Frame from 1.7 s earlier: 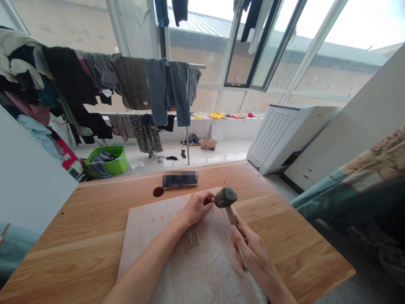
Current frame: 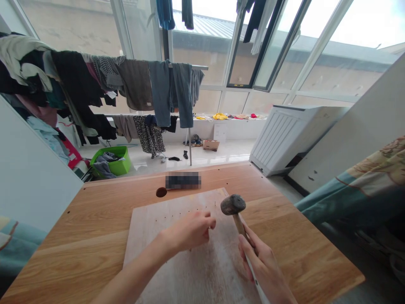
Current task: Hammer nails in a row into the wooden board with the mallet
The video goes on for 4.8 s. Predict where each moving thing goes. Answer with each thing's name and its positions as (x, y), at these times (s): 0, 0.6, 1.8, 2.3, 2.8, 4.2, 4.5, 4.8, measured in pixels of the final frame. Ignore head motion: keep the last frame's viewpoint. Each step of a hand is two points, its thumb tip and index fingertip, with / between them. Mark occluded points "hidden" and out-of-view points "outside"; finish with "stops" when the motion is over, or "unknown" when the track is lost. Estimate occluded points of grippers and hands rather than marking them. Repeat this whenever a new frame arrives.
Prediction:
rubber mallet: (241, 229) (238, 228) (228, 225) (230, 225) (226, 225) (223, 228) stops
steel nail: (209, 221) (205, 205) stops
steel nail: hidden hidden hidden hidden hidden (192, 234) (186, 212) (191, 224)
left hand: (203, 230)/(212, 233) (204, 207)/(208, 207) (197, 244)/(204, 246) (194, 206)/(197, 206) (196, 210)/(200, 211) (183, 237)/(189, 242) (181, 211)/(183, 220) (186, 227)/(188, 236)
right hand: (239, 234)/(234, 220) (235, 232)/(229, 222) (226, 232)/(221, 221) (229, 232)/(224, 220) (223, 233)/(218, 223) (221, 235)/(216, 223) stops

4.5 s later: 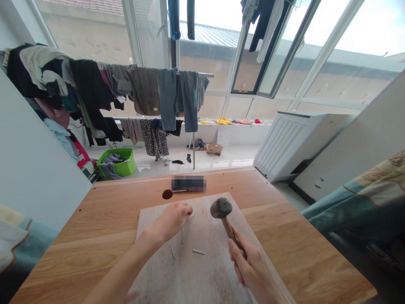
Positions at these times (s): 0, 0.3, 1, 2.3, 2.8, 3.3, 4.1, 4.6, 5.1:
rubber mallet: (230, 232) (231, 233) (231, 233) (211, 228) (223, 232) (224, 233) (206, 229) (201, 233) (221, 228)
steel nail: (192, 215) (197, 227) (193, 210) (193, 211) stops
steel nail: hidden hidden (196, 232) (196, 232) (195, 231) (184, 216) (185, 212) (184, 214) (186, 216)
steel nail: (199, 252) (199, 252) (199, 252) (199, 252) (199, 252) (199, 252) (199, 252) (199, 252) (186, 233)
left hand: (187, 213)/(189, 222) (192, 229)/(194, 239) (182, 213)/(188, 221) (194, 214)/(197, 209) (187, 230)/(193, 235) (179, 216)/(181, 223) (185, 215)/(190, 210) (181, 217)/(187, 211) (205, 253)/(200, 255)
right hand: (228, 239)/(222, 227) (229, 240)/(223, 228) (231, 240)/(225, 229) (210, 234)/(205, 222) (222, 238)/(217, 226) (224, 240)/(218, 229) (204, 234)/(199, 221) (199, 238)/(195, 226) (220, 234)/(216, 224)

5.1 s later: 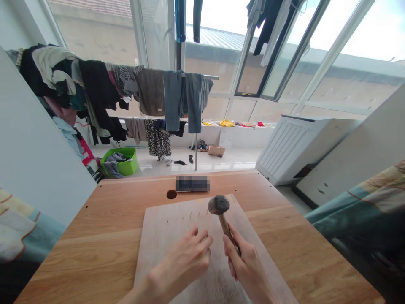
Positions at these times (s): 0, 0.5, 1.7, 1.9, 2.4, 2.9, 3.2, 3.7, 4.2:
rubber mallet: (226, 229) (225, 232) (201, 232) (199, 233) (211, 230) (213, 231) (208, 231) (192, 233) (193, 232)
steel nail: (190, 232) (180, 216) stops
steel nail: (187, 236) (187, 236) (187, 236) (187, 236) (181, 225) (175, 215) stops
left hand: (210, 252)/(205, 254) (174, 219)/(179, 224) (181, 217)/(185, 217) (179, 217)/(185, 215) (186, 243)/(196, 244) (174, 216)/(177, 217) (174, 219)/(177, 218) (173, 219)/(176, 217) (173, 219)/(179, 212)
right hand: (225, 235)/(220, 225) (225, 239)/(219, 225) (199, 240)/(193, 227) (196, 241)/(192, 228) (208, 238)/(205, 225) (212, 238)/(208, 226) (204, 237)/(200, 225) (188, 240)/(184, 228) (190, 239)/(185, 228)

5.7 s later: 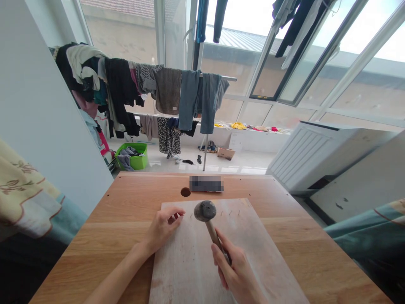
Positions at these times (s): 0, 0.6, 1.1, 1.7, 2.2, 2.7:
rubber mallet: (214, 236) (197, 233) (246, 262) (270, 261) stops
pale wooden board: (215, 255) (215, 255) (215, 255) (251, 261) (279, 263) (198, 257)
left hand: (181, 216)/(184, 217) (180, 216)/(183, 213) (172, 228)/(175, 218) (209, 302)/(215, 280) (246, 297)/(251, 269) unknown
right hand: (214, 244)/(208, 229) (197, 241)/(191, 227) (241, 272)/(234, 265) (325, 286)/(314, 265) (357, 288)/(345, 273) (270, 261)/(260, 250)

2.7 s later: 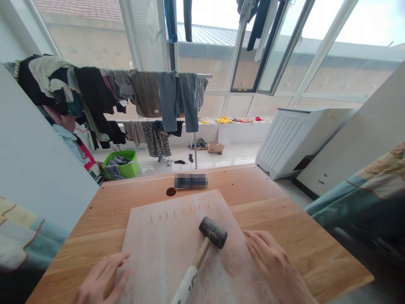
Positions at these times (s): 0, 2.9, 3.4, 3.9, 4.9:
rubber mallet: (202, 251) (202, 251) hidden hidden (254, 237)
pale wooden board: (187, 252) (153, 258) (200, 245) stops
steel nail: hidden (140, 227) (187, 224) (205, 209) (224, 203)
right hand: (248, 242)/(240, 234) (216, 257)/(211, 236) unknown

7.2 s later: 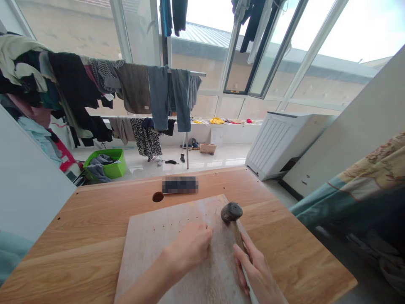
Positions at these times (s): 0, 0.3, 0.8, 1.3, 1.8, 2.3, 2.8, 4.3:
rubber mallet: (239, 237) (238, 236) (239, 237) (239, 239) (239, 238) (240, 238) (229, 229) (242, 237)
steel nail: hidden (205, 237) (204, 217) (207, 210) stops
steel nail: hidden hidden (204, 238) (204, 238) (204, 238) (204, 238) (204, 238) (196, 211)
left hand: (201, 243)/(207, 247) (200, 242)/(205, 244) (199, 223)/(207, 222) (197, 216)/(205, 222) (207, 214)/(215, 211) (206, 214)/(211, 213) (207, 213)/(212, 206) (195, 213)/(201, 211)
right hand: (234, 241)/(232, 228) (235, 241)/(230, 231) (234, 242)/(232, 229) (232, 243)/(230, 230) (232, 242)/(232, 229) (234, 241)/(232, 226) (226, 233)/(220, 220) (236, 238)/(237, 248)

